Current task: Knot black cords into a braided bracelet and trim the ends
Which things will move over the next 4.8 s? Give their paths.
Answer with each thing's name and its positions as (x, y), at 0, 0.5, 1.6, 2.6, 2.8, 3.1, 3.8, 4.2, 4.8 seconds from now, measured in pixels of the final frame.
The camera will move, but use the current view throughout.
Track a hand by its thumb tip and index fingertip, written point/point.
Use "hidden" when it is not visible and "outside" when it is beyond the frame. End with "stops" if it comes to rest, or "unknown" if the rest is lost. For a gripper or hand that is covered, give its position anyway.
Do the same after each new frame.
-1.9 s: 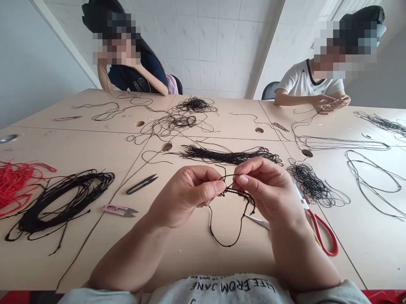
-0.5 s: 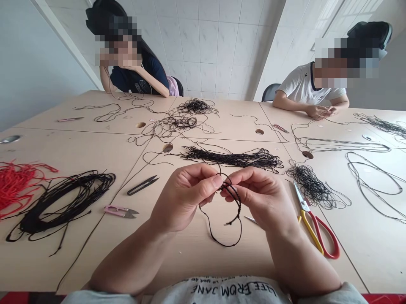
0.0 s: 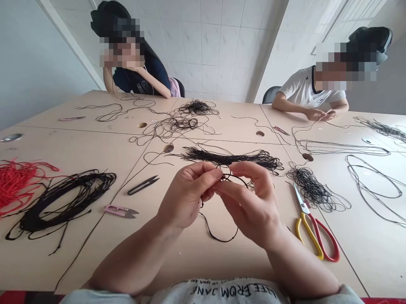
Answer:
black braided cord bracelet: (227, 181) (224, 182) (208, 191) (202, 191) (203, 190) (206, 196) (218, 214) (226, 197) (226, 192)
left hand: (226, 170)/(218, 183) (224, 171)/(218, 174) (193, 159)/(196, 170) (187, 155)/(188, 171) (188, 155)/(191, 170) (198, 164)/(200, 175) (212, 179)/(218, 188) (228, 190)/(226, 191) (222, 190)/(226, 193)
right hand: (227, 187)/(217, 189) (230, 197)/(220, 206) (227, 242)/(217, 254) (229, 250)/(213, 265) (229, 248)/(213, 263) (241, 240)/(227, 211) (212, 209)/(222, 218) (227, 188)/(225, 194) (228, 188)/(230, 192)

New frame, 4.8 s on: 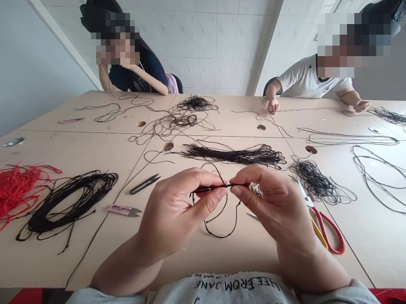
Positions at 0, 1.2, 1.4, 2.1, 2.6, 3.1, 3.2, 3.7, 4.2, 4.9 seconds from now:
black braided cord bracelet: (226, 189) (228, 196) (233, 206) (228, 185) (221, 181) (220, 177) (221, 178) (231, 188) (231, 186) (234, 189)
left hand: (222, 187)/(226, 190) (225, 190)/(219, 203) (226, 201)/(222, 213) (230, 185)/(225, 190) (217, 172)/(215, 178) (218, 168)/(214, 174) (219, 172)/(214, 179) (225, 186)/(217, 188) (227, 186)/(226, 187) (233, 188)/(231, 192)
right hand: (229, 185)/(231, 189) (233, 190)/(229, 177) (237, 179)/(224, 177) (231, 187)/(235, 207) (221, 195)/(227, 199) (224, 194)/(229, 205) (232, 186)/(232, 194) (220, 201)/(221, 187) (227, 182)/(224, 185) (233, 178)/(236, 172)

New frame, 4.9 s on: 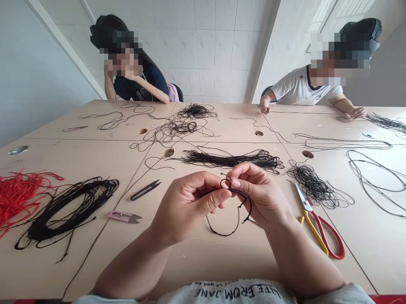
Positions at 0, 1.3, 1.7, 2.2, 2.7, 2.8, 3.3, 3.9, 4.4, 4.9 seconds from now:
black braided cord bracelet: (232, 193) (225, 193) (237, 202) (247, 210) (247, 208) (247, 207) (241, 208) (232, 205) stops
left hand: (231, 192)/(229, 195) (232, 192)/(226, 197) (241, 211)/(234, 196) (238, 229)/(251, 225) (235, 235)/(264, 213) (234, 233)/(264, 209) (247, 229)/(259, 211) (239, 211)/(234, 222) (239, 212)/(250, 213) (237, 208)/(248, 216)
right hand: (231, 182)/(234, 176) (230, 189)/(220, 187) (241, 173)/(241, 179) (249, 169)/(249, 177) (248, 168)/(250, 178) (248, 167)/(250, 177) (244, 169)/(248, 180) (238, 199)/(239, 204) (237, 194)/(242, 198) (235, 188)/(239, 193)

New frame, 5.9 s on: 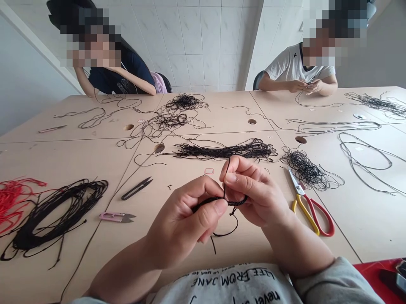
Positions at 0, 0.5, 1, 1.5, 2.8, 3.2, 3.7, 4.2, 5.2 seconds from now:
black braided cord bracelet: (227, 204) (227, 203) (216, 190) (216, 191) (222, 193) (210, 192) (223, 189) (213, 191) (211, 181)
left hand: (226, 200)/(224, 212) (224, 195)/(219, 210) (209, 180)/(218, 190) (211, 186)/(210, 205) (214, 191)/(212, 201) (221, 187)/(223, 191) (217, 181)/(216, 187) (215, 178)/(210, 182) (211, 176)/(202, 179)
right hand: (223, 174)/(230, 182) (222, 173)/(227, 181) (214, 192)/(224, 187) (211, 216)/(223, 199) (206, 211)/(223, 208) (217, 187)/(211, 187) (237, 168)/(242, 172) (223, 185)/(215, 194) (219, 190)/(212, 198)

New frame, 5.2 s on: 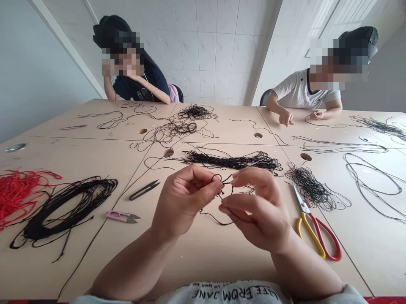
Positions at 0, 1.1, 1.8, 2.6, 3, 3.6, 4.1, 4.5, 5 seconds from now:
black braided cord bracelet: (223, 187) (232, 192) (232, 192) (233, 197) (234, 200) (235, 205) (243, 202) (246, 206) (245, 205)
left hand: (223, 183)/(215, 185) (227, 196)/(227, 198) (230, 193)/(226, 195) (232, 195)/(220, 195) (239, 202)/(225, 197) (241, 209)/(235, 196) (245, 227)/(248, 214) (236, 235)/(261, 214) (241, 233)/(255, 223)
right hand: (229, 197)/(224, 203) (227, 199)/(231, 193) (235, 177)/(240, 180) (229, 186)/(233, 188) (233, 186)/(233, 187) (232, 183)/(233, 188) (251, 173)/(253, 179) (253, 173)/(254, 179) (254, 171)/(256, 180)

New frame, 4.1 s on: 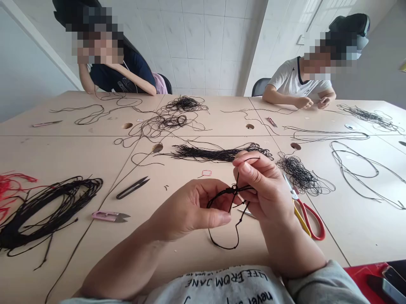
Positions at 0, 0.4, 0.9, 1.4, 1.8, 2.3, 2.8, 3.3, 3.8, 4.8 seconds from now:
black braided cord bracelet: (231, 194) (233, 198) (233, 198) (217, 197) (221, 195) (224, 196) (216, 187) (213, 196) (214, 196) (214, 207)
left hand: (234, 219)/(237, 206) (225, 228)/(249, 206) (230, 225)/(244, 214) (228, 198)/(233, 208) (222, 198)/(241, 198) (225, 192)/(227, 194) (209, 180)/(208, 188) (205, 182)/(203, 197) (205, 186)/(204, 199) (210, 189)/(207, 205)
right hand: (237, 164)/(241, 170) (239, 164)/(242, 171) (240, 163)/(243, 172) (221, 191)/(221, 192) (224, 181)/(229, 184) (220, 186)/(226, 190) (203, 195)/(212, 190) (209, 196)/(210, 199) (199, 215)/(210, 204) (204, 218)/(217, 218)

